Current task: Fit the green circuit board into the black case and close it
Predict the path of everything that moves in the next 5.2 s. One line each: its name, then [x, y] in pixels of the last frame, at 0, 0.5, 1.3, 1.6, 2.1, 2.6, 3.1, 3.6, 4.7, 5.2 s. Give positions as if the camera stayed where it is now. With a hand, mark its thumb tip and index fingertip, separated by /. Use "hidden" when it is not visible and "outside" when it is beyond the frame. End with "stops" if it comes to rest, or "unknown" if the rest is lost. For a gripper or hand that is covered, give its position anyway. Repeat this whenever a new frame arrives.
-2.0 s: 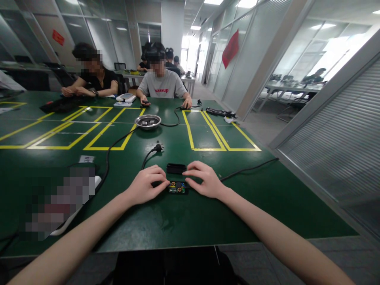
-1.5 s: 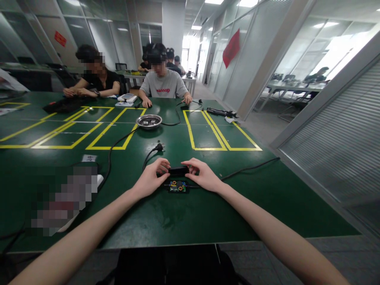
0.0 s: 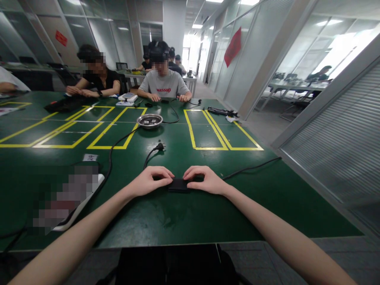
black case lid: [179, 184] [179, 184] [177, 180] [178, 180] [188, 187] [187, 180] [190, 183] [268, 130] [252, 151] hidden
black case base: [179, 191] [179, 189] [177, 184] [178, 184] [189, 193] [187, 184] [191, 187] [266, 133] [247, 156] [246, 156]
left hand: [172, 182]/[172, 184] [177, 188]/[175, 184] [181, 187]/[178, 177] [180, 185]/[180, 177] [184, 191]/[187, 182] [182, 189]/[179, 180] [181, 189]/[180, 182] [173, 179]/[181, 169] [176, 185]/[185, 177] [176, 186]/[185, 177]
right hand: [185, 187]/[184, 182] [181, 192]/[182, 186] [180, 187]/[177, 179] [186, 181]/[177, 178] [185, 178]/[186, 181] [189, 187]/[185, 179] [190, 191]/[184, 182] [265, 129]/[263, 122] [253, 147]/[253, 150] unknown

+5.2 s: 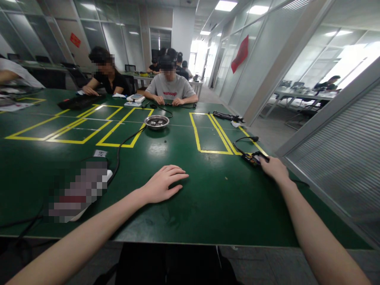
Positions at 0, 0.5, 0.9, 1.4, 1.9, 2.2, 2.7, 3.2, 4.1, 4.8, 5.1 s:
green circuit board with power cord: [252, 159] [252, 160] [253, 158] [256, 159] [260, 157] [247, 161] [185, 188] [183, 180] [183, 177] [183, 173] [184, 186]
black case lid: hidden hidden hidden hidden [253, 161] [242, 159] [217, 163] [183, 170] [185, 167] stops
black case base: [250, 161] [249, 161] [251, 161] [252, 161] [249, 162] [239, 162] [181, 197] [186, 192] stops
left hand: [181, 186]/[190, 178] [181, 186]/[189, 179] [181, 187]/[188, 181] [181, 187]/[188, 182] [180, 188]/[187, 184] [181, 187]/[187, 184] [182, 194]/[178, 188] [179, 184]/[177, 179] [175, 176]/[175, 177] [174, 172]/[175, 173] [174, 186]/[176, 187]

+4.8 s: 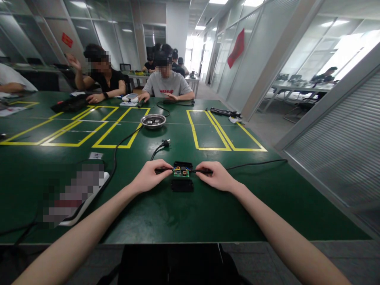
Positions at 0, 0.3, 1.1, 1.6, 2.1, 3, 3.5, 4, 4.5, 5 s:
green circuit board with power cord: [181, 172] [182, 185] [183, 185] [182, 185] [183, 185] [183, 185] [183, 185] [183, 185] hidden hidden
black case lid: [183, 165] [183, 165] [183, 165] [183, 165] [184, 166] [183, 173] [183, 175] [183, 179] [185, 182] [185, 184]
left hand: [172, 172]/[174, 173] [173, 185]/[174, 186] [174, 185]/[173, 188] [173, 182]/[170, 188] [173, 171]/[176, 165] [174, 174]/[176, 167] [173, 174]/[177, 173] [176, 177]/[177, 177] [180, 183]/[179, 180] [187, 193]/[174, 187]
right hand: [196, 174]/[195, 176] [192, 185]/[192, 187] [192, 184]/[191, 185] [191, 184]/[195, 188] [189, 169]/[187, 162] [190, 170]/[187, 169] [191, 177]/[188, 173] [192, 185]/[191, 181] [184, 191]/[183, 182] [182, 194]/[183, 186]

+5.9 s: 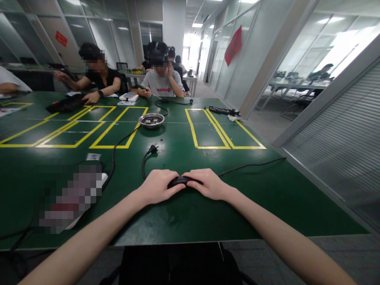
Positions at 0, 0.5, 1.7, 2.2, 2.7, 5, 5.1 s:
black case lid: [180, 180] [192, 184] [193, 177] [265, 137] [260, 149] hidden hidden
black case base: [180, 184] [192, 188] [190, 183] [263, 141] [259, 153] hidden hidden
left hand: [185, 187]/[179, 181] [184, 185]/[193, 179] [184, 184]/[187, 171] [182, 184]/[186, 180] [182, 185]/[186, 182] [182, 187]/[184, 187] [182, 187]/[184, 187]
right hand: [186, 183]/[180, 180] [188, 172]/[188, 180] [193, 183]/[194, 176] [259, 139]/[266, 139] [255, 152]/[263, 151] unknown

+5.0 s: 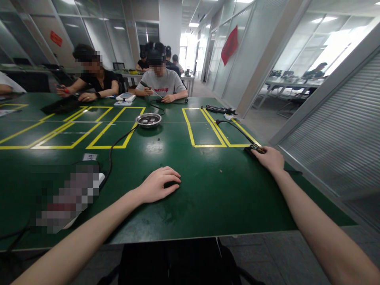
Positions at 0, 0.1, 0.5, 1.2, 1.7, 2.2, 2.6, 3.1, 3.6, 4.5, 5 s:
green circuit board with power cord: hidden hidden [199, 167] [176, 182] [176, 178] [177, 173] [177, 175] [177, 175] [177, 174] [180, 186] [178, 181]
black case lid: hidden hidden [192, 164] [176, 171] [174, 163] [175, 160] stops
black case base: hidden hidden [194, 174] [180, 191] [180, 191] [180, 191] [180, 191] [180, 191] [180, 191] [180, 191] [179, 184]
left hand: [178, 186]/[181, 186] [178, 186]/[181, 186] [177, 181]/[182, 173] [177, 184]/[174, 182] [177, 179]/[176, 174] [176, 176]/[175, 172] [177, 186]/[178, 167] [174, 179]/[176, 169] [166, 175]/[169, 176] [169, 186]/[171, 188] [167, 180]/[170, 181]

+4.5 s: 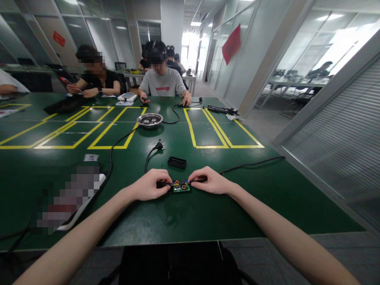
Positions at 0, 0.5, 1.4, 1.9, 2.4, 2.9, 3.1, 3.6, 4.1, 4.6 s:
black case lid: [177, 162] [177, 162] [177, 162] [177, 162] [177, 162] [177, 162] [177, 162] [178, 163] [179, 169] [179, 170]
left hand: [170, 187]/[172, 189] [168, 181]/[171, 182] [170, 179]/[170, 183] [169, 182]/[168, 183] [170, 181]/[166, 185] [171, 182]/[167, 187] [171, 182]/[168, 188] [168, 169]/[172, 166] [170, 170]/[169, 165] [170, 172]/[170, 167]
right hand: [188, 186]/[188, 186] [189, 184]/[188, 185] [189, 189]/[190, 185] [189, 181]/[190, 184] [191, 188]/[193, 185] [187, 188]/[193, 184] [186, 188]/[192, 186] [187, 171]/[182, 168] [188, 170]/[186, 163] [189, 169]/[186, 164]

